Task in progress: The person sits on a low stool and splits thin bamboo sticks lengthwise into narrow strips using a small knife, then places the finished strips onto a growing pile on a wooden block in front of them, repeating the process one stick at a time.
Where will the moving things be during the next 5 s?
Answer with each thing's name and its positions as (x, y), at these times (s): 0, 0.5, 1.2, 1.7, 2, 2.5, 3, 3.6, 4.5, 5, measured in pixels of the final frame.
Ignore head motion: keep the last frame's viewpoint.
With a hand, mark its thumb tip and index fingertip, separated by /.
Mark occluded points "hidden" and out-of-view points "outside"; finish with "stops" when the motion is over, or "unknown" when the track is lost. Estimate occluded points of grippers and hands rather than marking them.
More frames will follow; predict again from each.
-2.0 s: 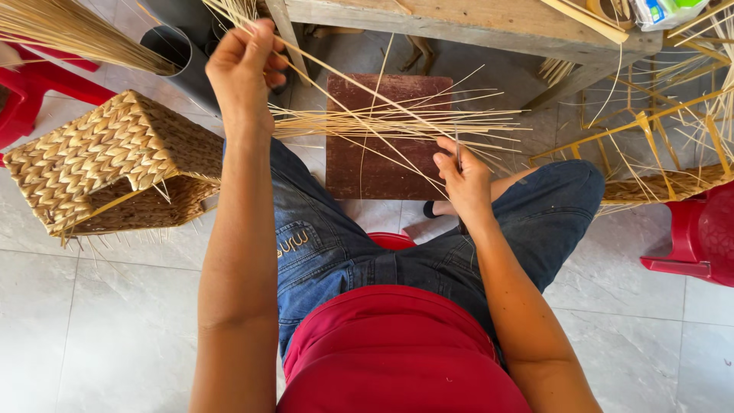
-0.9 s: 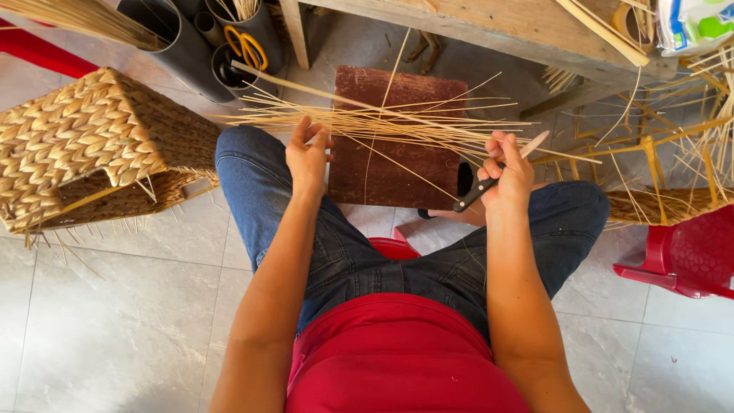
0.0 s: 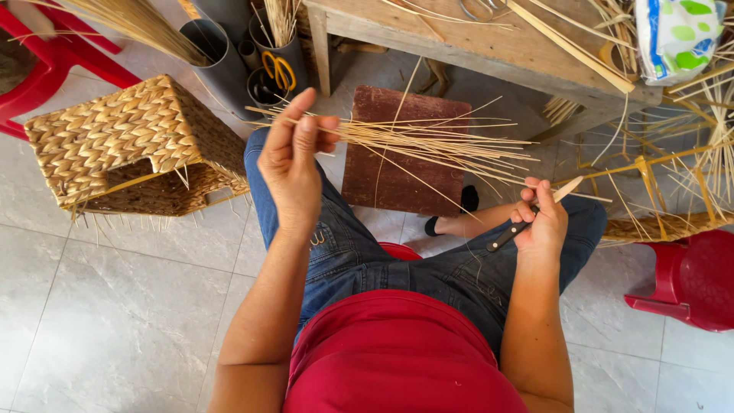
small black-handled knife: (533, 215) (581, 209) (540, 207) (514, 191) (513, 186) (516, 187) (540, 184) (560, 194) (487, 206) (503, 205)
thin bamboo strip: (427, 155) (393, 163) hidden hidden hidden hidden hidden hidden hidden hidden
pair of thin bamboo strips: (442, 16) (442, 16) (442, 16) (442, 16) outside outside (482, 125) (535, 170) (508, 155) (524, 165)
left hand: (308, 119)/(307, 94) (214, 144)/(219, 131) (291, 97)/(288, 95) (408, 25)/(411, 14) (430, 9)/outside (452, 15)/(459, 10) (524, 133)/(522, 127) (442, 203)/(451, 214) (430, 210)/(429, 209) (434, 214)/(435, 215)
right hand: (549, 180)/(531, 181) (601, 179)/(579, 178) (552, 177)/(545, 172) (516, 166)/(506, 163) (511, 162)/(503, 160) (514, 163)/(504, 161) (551, 163)/(534, 149) (558, 167)/(542, 160) (470, 184)/(460, 185) (489, 179)/(474, 187)

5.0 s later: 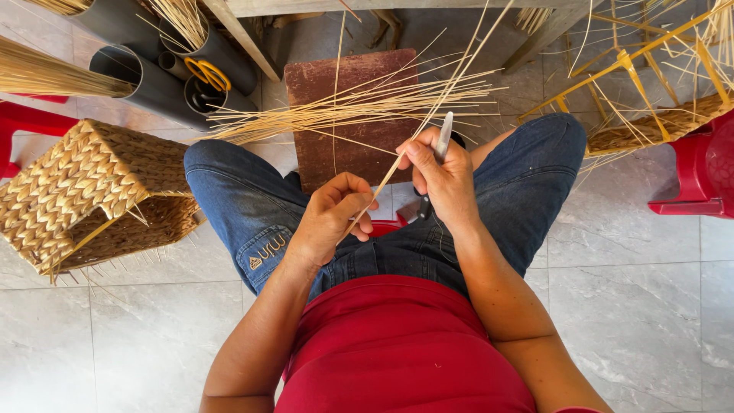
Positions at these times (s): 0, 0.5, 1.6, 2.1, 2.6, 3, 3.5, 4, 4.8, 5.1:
small black-handled knife: (436, 166) (454, 153) (433, 177) (511, 140) (397, 212) (427, 179) (514, 138) (393, 231) (430, 192) (431, 183)
pair of thin bamboo strips: (422, 126) (429, 136) (416, 141) (397, 168) (403, 121) (418, 129) (364, 138) (213, 154) (369, 179) (399, 161)
left hand: (367, 194)/(370, 194) (372, 204)/(389, 200) (336, 218)/(354, 215) (309, 234)/(328, 234) (342, 213)/(355, 211) (329, 221)/(345, 224) (296, 228)/(310, 230) (288, 157)/(285, 148) (339, 220)/(337, 198) (348, 223)/(356, 228)
right hand: (412, 143)/(403, 154) (426, 132)/(430, 125) (418, 149)/(412, 135) (509, 103)/(505, 95) (371, 193)/(356, 173) (409, 155)/(397, 140) (519, 95)/(517, 79) (371, 214)/(349, 188) (423, 160)/(407, 132) (423, 153)/(409, 122)

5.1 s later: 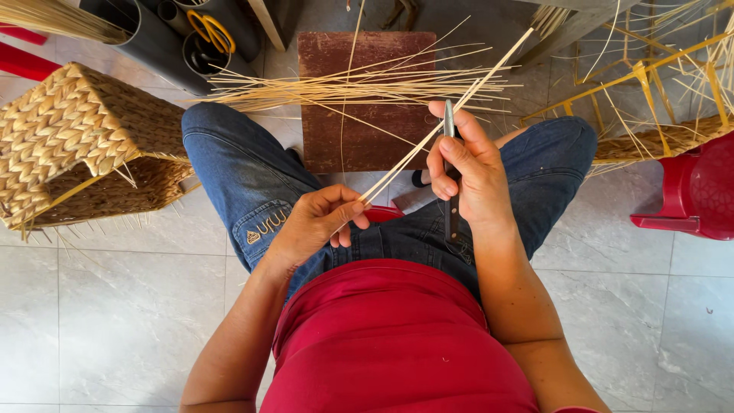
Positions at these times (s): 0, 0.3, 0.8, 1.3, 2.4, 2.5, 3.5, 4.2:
small black-handled knife: (451, 171) (427, 191) (437, 184) (435, 189) (513, 148) (497, 162) (542, 136) (402, 203)
pair of thin bamboo strips: (424, 143) (391, 125) (382, 114) (370, 105) (359, 103) (365, 106) (369, 105) (400, 131)
left hand: (358, 204)/(364, 210) (354, 194)/(355, 194) (346, 198)/(352, 199) (342, 188)/(348, 189) (327, 193)/(330, 194) (330, 193)/(332, 193) (332, 192)/(335, 191) (353, 194)/(362, 206)
right hand: (447, 139)/(436, 105) (412, 163)/(394, 137) (422, 155)/(409, 133) (428, 164)/(416, 131) (519, 112)/(523, 71) (495, 133)/(508, 84) (557, 91)/(576, 52) (379, 188)/(363, 159)

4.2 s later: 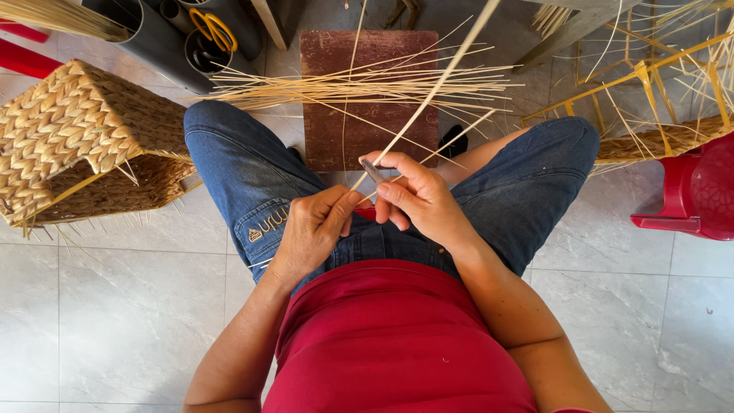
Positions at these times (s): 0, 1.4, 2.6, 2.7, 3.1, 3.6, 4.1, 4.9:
small black-handled knife: (404, 204) (427, 205) (453, 185) (428, 205) (407, 203) (427, 184) (492, 145) (499, 138)
pair of thin bamboo strips: (401, 132) (397, 122) (370, 118) (382, 114) (410, 123) (414, 128) (410, 146) (404, 159)
left hand: (354, 195)/(364, 206) (341, 199)/(354, 208) (324, 198)/(340, 208) (335, 196)/(351, 205) (337, 198)/(354, 203) (335, 197)/(347, 212) (324, 207)/(335, 220) (329, 214)/(338, 224)
right hand: (381, 188)/(364, 160) (414, 181)/(399, 143) (451, 153)/(432, 125) (412, 179)/(391, 148) (381, 185)/(362, 160) (406, 154)/(392, 131) (490, 107)/(479, 82) (491, 101)/(512, 56)

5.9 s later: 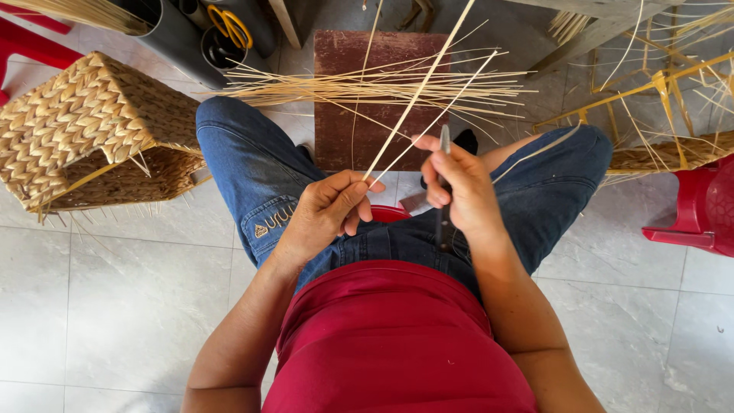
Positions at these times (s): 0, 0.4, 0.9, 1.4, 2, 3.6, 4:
small black-handled knife: (445, 189) (432, 170) (452, 170) (531, 140) (524, 167) (494, 161) (489, 165)
pair of thin bamboo strips: (407, 112) (424, 120) (469, 107) outside hidden hidden hidden
left hand: (363, 185)/(381, 190) (368, 189)/(385, 199) (385, 192)/(398, 191) (158, 18)/(163, 14) outside outside outside
right hand: (440, 155)/(421, 141) (425, 142)/(423, 147) (444, 140)/(429, 132) (535, 102)/(529, 89) (531, 134)/(528, 125) (496, 128)/(490, 121) (489, 130)/(483, 123)

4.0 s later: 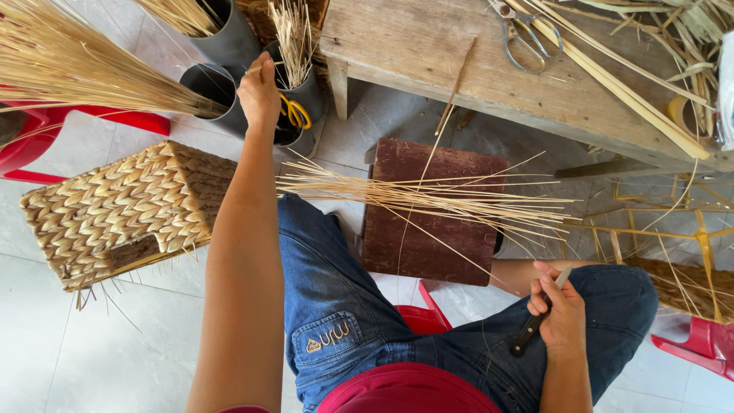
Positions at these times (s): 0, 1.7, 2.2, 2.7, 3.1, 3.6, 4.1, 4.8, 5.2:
small black-handled knife: (541, 312) (482, 282) (477, 274) (492, 293) (480, 287) (474, 278) (478, 300) (538, 316) (482, 365)
thin bamboo strip: hidden hidden hidden hidden hidden (373, 159) (476, 276) (510, 308) (512, 326)
right hand: (545, 278)/(538, 266) (468, 274)/(476, 260) (463, 274)/(471, 273) (474, 297)/(476, 293) (464, 290)/(467, 287) (460, 278)/(463, 275) (472, 283)/(450, 275) (538, 291)/(515, 283) (462, 354)/(444, 341)

